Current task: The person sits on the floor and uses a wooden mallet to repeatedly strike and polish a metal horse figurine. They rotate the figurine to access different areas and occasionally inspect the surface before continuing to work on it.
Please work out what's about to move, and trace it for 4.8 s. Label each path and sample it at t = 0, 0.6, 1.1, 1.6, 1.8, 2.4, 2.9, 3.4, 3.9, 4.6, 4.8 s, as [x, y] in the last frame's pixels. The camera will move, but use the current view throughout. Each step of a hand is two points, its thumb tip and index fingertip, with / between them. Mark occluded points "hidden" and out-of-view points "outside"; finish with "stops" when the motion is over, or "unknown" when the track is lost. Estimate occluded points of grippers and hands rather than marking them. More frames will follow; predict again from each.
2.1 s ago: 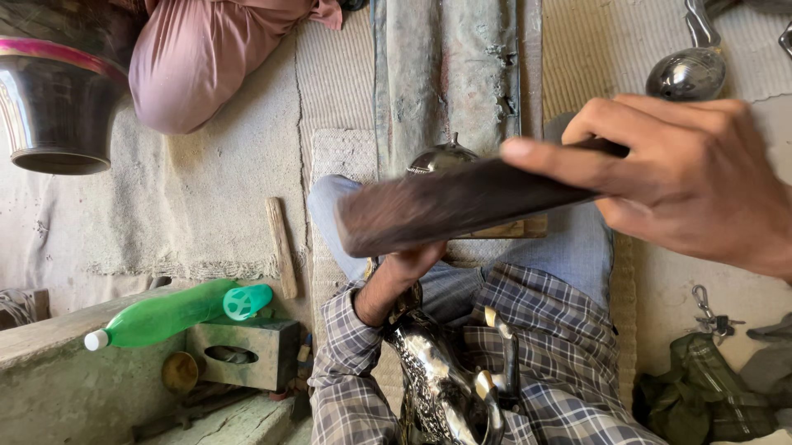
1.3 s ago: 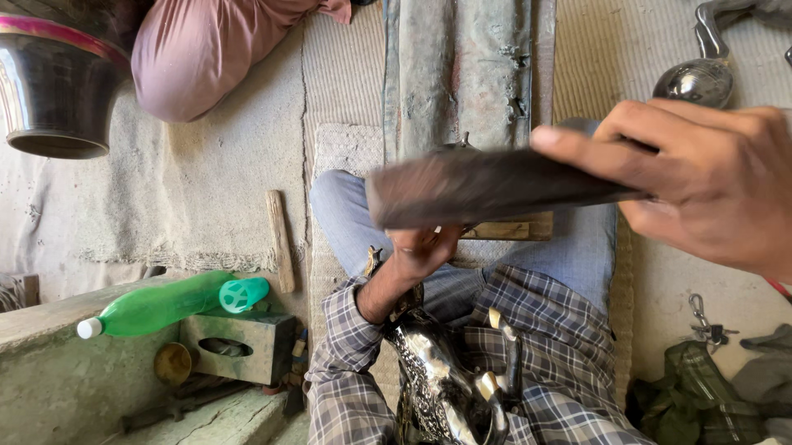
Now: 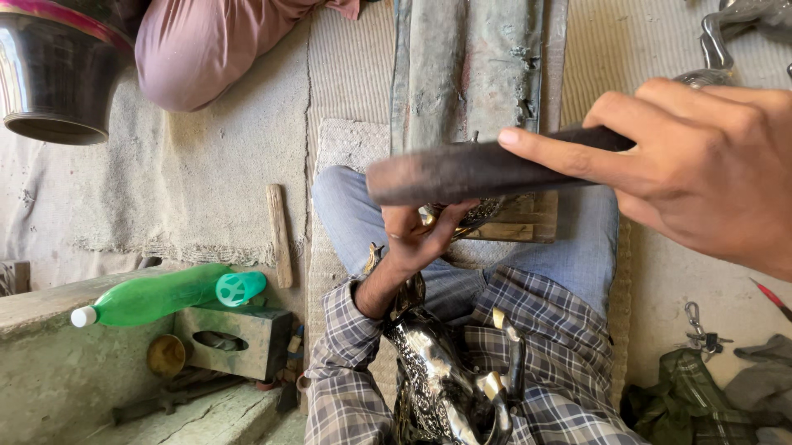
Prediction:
dark wooden mallet stick: [520, 167] [573, 173] [633, 137] [634, 216] [658, 214] outside outside outside outside outside outside
small metal chisel: [427, 215] [449, 219] [511, 190] [544, 177] [560, 170] [599, 154] [655, 95] [680, 69] [704, 43] outside outside
left hand: [465, 206]/[452, 188] [482, 206]/[458, 180] [525, 198]/[516, 183] [542, 218]/[529, 198] [561, 218]/[560, 205] [614, 167]/[612, 141] [670, 112]/[670, 74] [705, 75]/[721, 42] [721, 59]/[722, 22] [755, 33]/outside outside
right hand: [611, 151]/[519, 143] [651, 160]/[553, 131] [725, 150]/[634, 121] [727, 178]/[657, 142] [746, 181]/[684, 140] outside/[768, 64] outside outside outside outside outside

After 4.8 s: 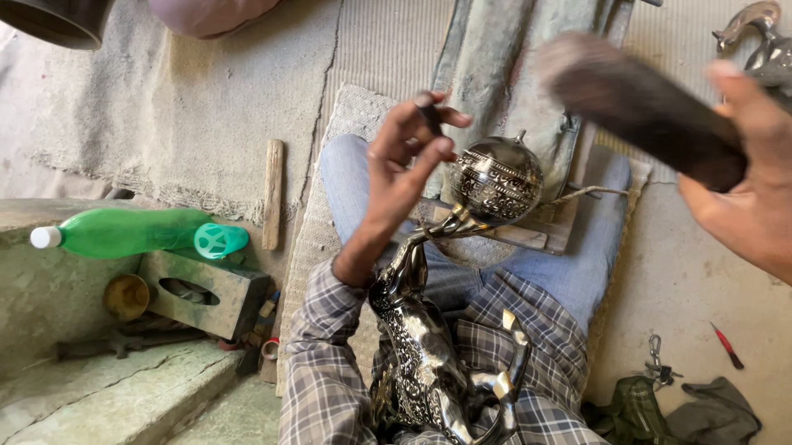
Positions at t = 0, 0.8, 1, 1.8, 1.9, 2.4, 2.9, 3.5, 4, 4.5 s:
dark wooden mallet stick: [643, 111] [774, 272] stops
engraved metal horse figurine: [421, 352] [442, 331] [456, 333] [440, 344] [442, 345] [427, 341] [385, 330] hidden outside hidden
small metal chisel: [429, 116] [410, 224] [424, 221] hidden hidden hidden [307, 242] [317, 245] [312, 242] [296, 232]
thin rope: [582, 192] [582, 192] [614, 168] outside outside stops
left hand: [447, 142]/[436, 98] [432, 217]/[427, 213] [446, 222]/[434, 224] [434, 222]/[424, 229] [434, 225]/[426, 232] [421, 220]/[416, 223] [330, 223]/[334, 230] [365, 237]/[367, 219] [387, 213]/[371, 185] [481, 295]/[427, 219]
right hand: [689, 171]/[708, 78] [608, 176]/[639, 142] [652, 121]/[655, 115] [649, 107]/[663, 89] [606, 155]/[602, 153] [468, 438]/[509, 416] [414, 412]/[457, 410] [390, 42]/[485, 137] unknown

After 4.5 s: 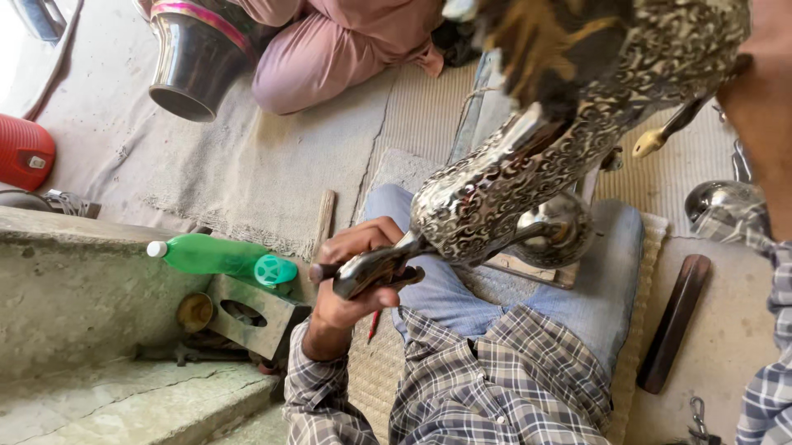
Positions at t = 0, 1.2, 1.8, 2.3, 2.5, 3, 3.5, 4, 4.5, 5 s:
engraved metal horse figurine: [557, 142] [613, 233] [541, 195] [547, 263] [561, 291] [476, 336] [502, 350] [495, 352] [516, 189] [507, 246]
small metal chisel: [324, 272] [437, 432] [410, 159] [485, 188] [479, 221] [461, 318] [438, 439] outside [447, 268] [455, 302]
wooden bench with denim padding: [507, 111] [507, 111] [507, 111] [507, 111] [507, 111] [507, 111] [507, 111] [584, 169] [614, 44] [592, 100]
left hand: [401, 305]/[395, 272] [502, 419]/[460, 382] [425, 136]/[435, 146] [515, 175]/[518, 190] [485, 190]/[483, 198] [431, 309]/[444, 297] outside/[478, 437] outside/[473, 397] [478, 281]/[461, 282] [478, 313]/[469, 309]

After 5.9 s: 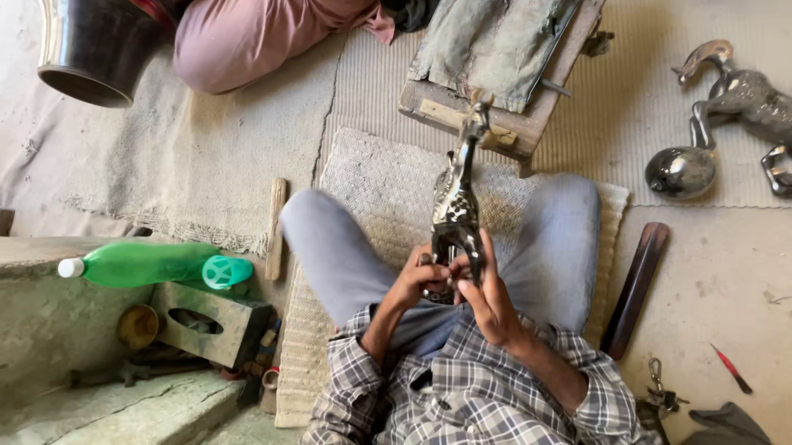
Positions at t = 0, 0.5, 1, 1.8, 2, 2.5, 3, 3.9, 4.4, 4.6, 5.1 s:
dark wooden mallet stick: [635, 290] [635, 290] [635, 290] [635, 290] [635, 290] [635, 290] [635, 290] [642, 272] [661, 264] [672, 265] [597, 196]
engraved metal horse figurine: [455, 210] [453, 205] [463, 210] [457, 214] [453, 215] [466, 231] [464, 230] [453, 230] stops
small metal chisel: [424, 260] [422, 255] [427, 257] [406, 248] [392, 208] [429, 254] [424, 236] [412, 195] [444, 174] [450, 175] [471, 180]
wooden bench with denim padding: [501, 49] [501, 49] [500, 48] [504, 95] stops
left hand: [446, 269]/[453, 265] [441, 267]/[437, 264] [453, 268]/[438, 266] [434, 245]/[433, 247] [410, 211]/[409, 203] [449, 254]/[440, 251] [452, 258]/[444, 253] [425, 212]/[424, 192] [449, 197]/[445, 159] [455, 199]/[454, 160] [465, 207]/[481, 178]
right hand: [465, 281]/[485, 228] [463, 281]/[481, 239] [533, 105]/[529, 103] [566, 163]/[581, 153] [597, 208]/[598, 210] [493, 316]/[493, 267] [473, 304]/[474, 260] [615, 286]/[651, 265] [666, 265]/[663, 251] [632, 263]/[653, 245] [590, 237]/[617, 174]

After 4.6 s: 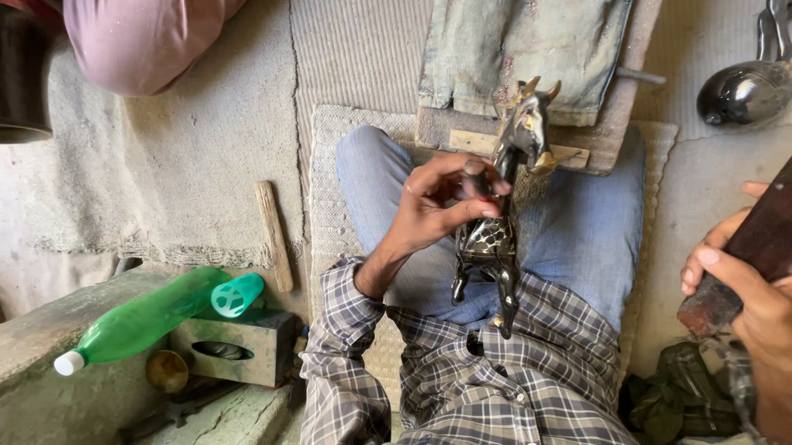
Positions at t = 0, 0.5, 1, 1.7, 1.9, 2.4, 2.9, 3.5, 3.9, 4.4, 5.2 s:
dark wooden mallet stick: [757, 247] [675, 184] [767, 154] [718, 193] [695, 186] [702, 201] [701, 214] [701, 215] [718, 207] [740, 196] [776, 213]
small metal chisel: [478, 183] [510, 192] [521, 200] [518, 210] [519, 211] [505, 218] [509, 215] [513, 213] [516, 211] [514, 218] [526, 225]
left hand: [487, 210]/[482, 164] [506, 228]/[523, 191] [509, 229]/[529, 198] [504, 232]/[522, 203] [503, 235]/[520, 208] [502, 241]/[527, 208] [500, 240]/[525, 207] [500, 241]/[525, 211] [501, 238]/[517, 197] [496, 234]/[516, 201] [507, 237]/[534, 218]
right hand: [705, 247]/[730, 221] [658, 230]/[699, 154] [762, 226]/[735, 208] [739, 238]/[742, 210] [738, 238]/[739, 209] [747, 236]/[745, 207] [755, 229]/[749, 200] [754, 227]/[743, 197] [756, 235]/[742, 204] [775, 235]/[756, 203] [788, 238]/[761, 205]

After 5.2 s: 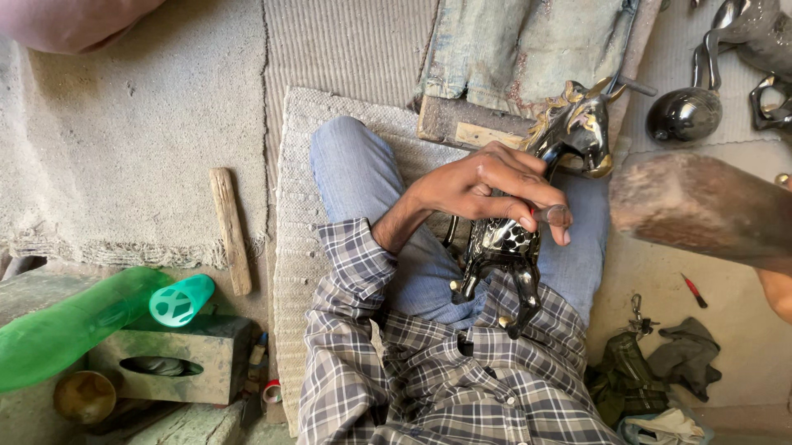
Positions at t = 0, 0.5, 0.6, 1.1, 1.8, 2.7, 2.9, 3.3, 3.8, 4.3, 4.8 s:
dark wooden mallet stick: [718, 213] [682, 220] [682, 225] [699, 209] [624, 196] [571, 199] [599, 163] [594, 178] [587, 199] [606, 177] [599, 205]
small metal chisel: [552, 215] [544, 215] [545, 218] [540, 218] [462, 190] [472, 208] [475, 212] [486, 210] [492, 211] [499, 211] hidden
left hand: [528, 228]/[565, 207] [525, 232]/[561, 217] [524, 234]/[562, 218] [520, 229]/[555, 207] [477, 212]/[465, 167] [483, 239]/[481, 202] [492, 242]/[494, 226] [499, 239]/[504, 213] [506, 241]/[515, 217] [506, 240]/[518, 212] [520, 240]/[533, 223]
right hand: [733, 234]/[714, 205] [732, 225]/[709, 197] [731, 225]/[708, 197] [728, 226]/[702, 198] [684, 224]/[686, 165] [651, 216]/[583, 196] [660, 229]/[603, 187] [668, 208]/[589, 169] [669, 226]/[609, 176] [685, 214]/[635, 166] [673, 214]/[617, 184]

